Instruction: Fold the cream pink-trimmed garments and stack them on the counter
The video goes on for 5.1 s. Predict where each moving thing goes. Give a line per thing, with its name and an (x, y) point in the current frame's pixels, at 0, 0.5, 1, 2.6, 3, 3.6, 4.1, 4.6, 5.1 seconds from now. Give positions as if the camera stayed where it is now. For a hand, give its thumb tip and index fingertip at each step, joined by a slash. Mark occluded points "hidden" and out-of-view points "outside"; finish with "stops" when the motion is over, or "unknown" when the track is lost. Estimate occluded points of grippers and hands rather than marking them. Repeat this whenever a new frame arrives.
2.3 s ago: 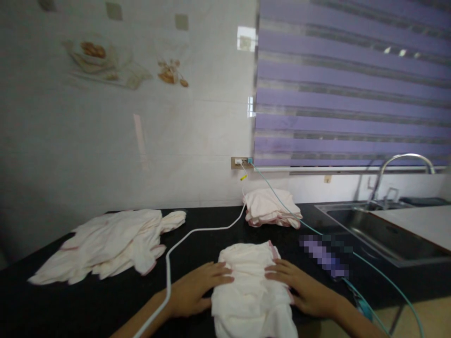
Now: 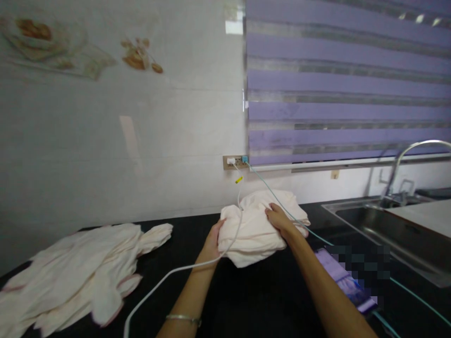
cream pink-trimmed garment: (252, 232) (267, 202) hidden (264, 210) (269, 208) stops
right hand: (267, 210)/(263, 208) (284, 187)/(283, 184) (270, 182)/(274, 166) (265, 202)/(267, 195) (237, 259)/(234, 258) (242, 264)/(239, 266) stops

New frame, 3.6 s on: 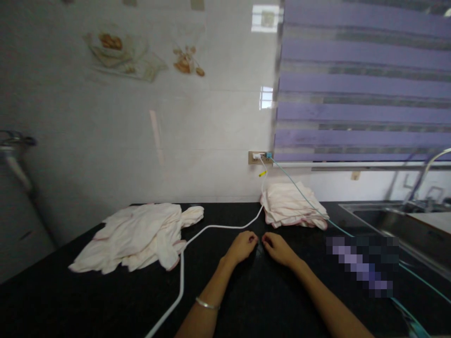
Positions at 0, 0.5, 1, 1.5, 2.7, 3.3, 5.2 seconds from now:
cream pink-trimmed garment: (174, 230) (174, 230) (174, 230) (174, 230) hidden (210, 240) (239, 239)
right hand: (265, 243)/(262, 244) (266, 241)/(262, 243) (266, 241)/(262, 243) (266, 241)/(262, 244) (263, 240)/(261, 244) (251, 251)/(251, 222) (256, 250)/(249, 241)

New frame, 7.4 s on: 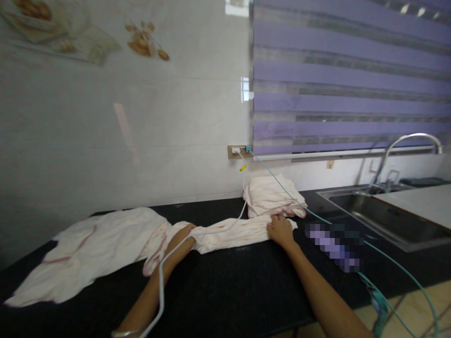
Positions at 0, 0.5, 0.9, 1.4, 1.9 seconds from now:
cream pink-trimmed garment: (225, 235) (227, 234) (220, 238) (214, 238) (215, 242)
left hand: (192, 239)/(198, 234) (193, 238)/(198, 234) (222, 249)/(235, 233) (239, 261)/(242, 254) (222, 247)/(218, 244)
right hand: (270, 225)/(272, 218) (269, 226)/(270, 220) (255, 222)/(251, 225) (255, 229)/(252, 227) (254, 234)/(252, 232)

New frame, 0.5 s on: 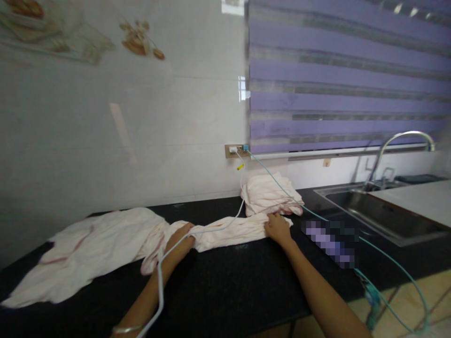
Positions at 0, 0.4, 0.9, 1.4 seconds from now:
cream pink-trimmed garment: (224, 233) (217, 236) (211, 237) (212, 240)
left hand: (191, 237)/(196, 233) (219, 247)/(232, 231) (236, 258)/(240, 252) (219, 244)/(215, 242)
right hand: (266, 224)/(267, 219) (252, 220)/(248, 223) (252, 227)/(250, 225) (251, 232)/(249, 230)

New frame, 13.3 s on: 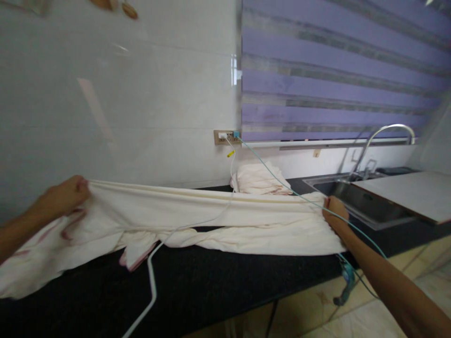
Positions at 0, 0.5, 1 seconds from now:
cream pink-trimmed garment: (222, 222) (222, 226) (223, 231)

